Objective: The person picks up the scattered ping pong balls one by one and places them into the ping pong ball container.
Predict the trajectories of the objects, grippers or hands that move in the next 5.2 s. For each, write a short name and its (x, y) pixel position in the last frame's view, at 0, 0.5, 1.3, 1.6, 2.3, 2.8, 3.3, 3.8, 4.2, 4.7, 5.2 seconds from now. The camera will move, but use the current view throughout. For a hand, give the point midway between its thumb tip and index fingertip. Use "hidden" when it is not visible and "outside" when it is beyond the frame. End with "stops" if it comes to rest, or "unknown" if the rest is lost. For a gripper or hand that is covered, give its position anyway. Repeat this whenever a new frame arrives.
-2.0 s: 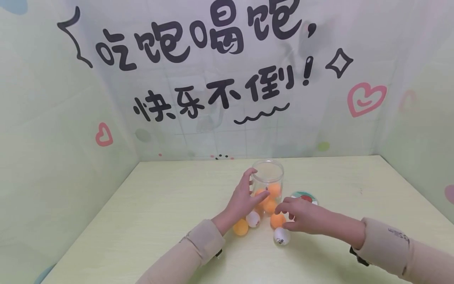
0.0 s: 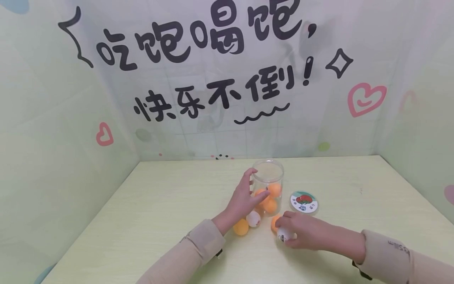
white ping pong ball: (285, 234) (287, 217) (283, 183) (280, 174) (274, 164) (263, 181) stops
left hand: (257, 180) (257, 180) (257, 180) (257, 180) (257, 180) (257, 180) (258, 179) (258, 179) (257, 180) (257, 179) (245, 173)
right hand: (275, 235) (278, 219) (273, 186) (269, 175) (264, 165) (265, 166) (267, 166) (268, 169) (268, 174) stops

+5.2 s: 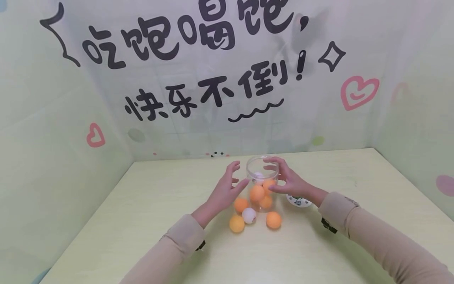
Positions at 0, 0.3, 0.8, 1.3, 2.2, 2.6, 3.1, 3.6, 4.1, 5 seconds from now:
orange ping pong ball: (242, 205) (242, 205) (241, 204) (236, 204) (230, 184) (231, 173) (235, 162) (245, 161) (257, 173) (259, 189)
left hand: (239, 171) (236, 190) (238, 204) (236, 203) (229, 181) (229, 170) (231, 160) (242, 160) (247, 163) (236, 178)

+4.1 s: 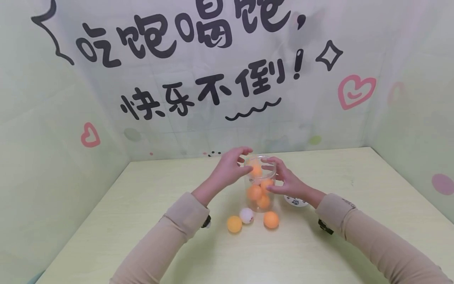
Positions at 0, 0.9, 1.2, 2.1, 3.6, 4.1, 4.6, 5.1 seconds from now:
orange ping pong ball: (256, 170) (259, 184) stops
yellow-orange ping pong ball: (234, 224) (234, 224) (234, 224) (235, 223) (230, 196) (233, 170) (248, 157) (251, 158)
left hand: (246, 160) (236, 174) (234, 197) (232, 222) (227, 194) (231, 168) (245, 155) (248, 156)

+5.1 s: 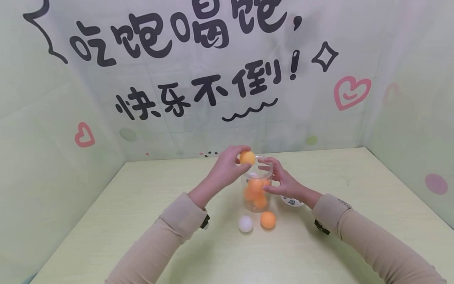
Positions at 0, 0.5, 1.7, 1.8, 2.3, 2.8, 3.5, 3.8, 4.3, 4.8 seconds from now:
yellow-orange ping pong ball: (248, 159) (261, 169) stops
white ping pong ball: (245, 224) (245, 224) (245, 224) (245, 224) (247, 219) (243, 224) (238, 217) (234, 211) (231, 194) (227, 178)
left hand: (244, 157) (242, 158) (241, 206) (242, 211) (242, 223) (240, 227) (235, 219) (232, 212) (230, 194) (225, 178)

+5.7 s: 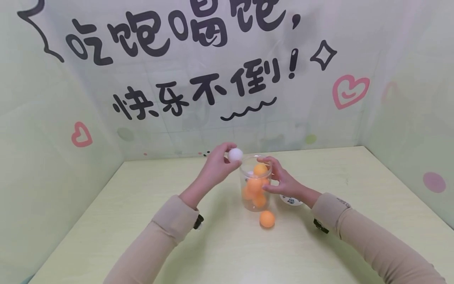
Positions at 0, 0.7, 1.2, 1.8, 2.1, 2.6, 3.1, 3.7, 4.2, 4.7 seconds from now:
white ping pong ball: (236, 155) (242, 156) (243, 157) (248, 169) stops
left hand: (232, 154) (238, 155) (240, 156) (241, 156) (244, 162) (245, 169) stops
right hand: (254, 173) (254, 173) (254, 173) (255, 172) (255, 173) (254, 173) (255, 173) (256, 171) (270, 181) (269, 208)

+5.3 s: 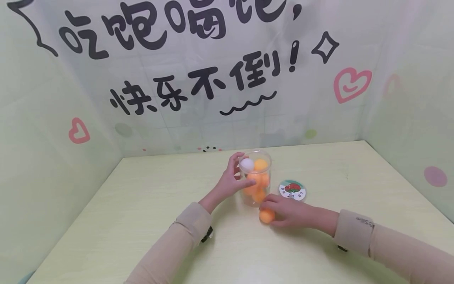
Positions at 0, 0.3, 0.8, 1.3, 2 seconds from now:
orange ping pong ball: (267, 215) (266, 216) (268, 215) (272, 204) (277, 167)
right hand: (259, 217) (258, 217) (259, 217) (265, 206) (270, 173)

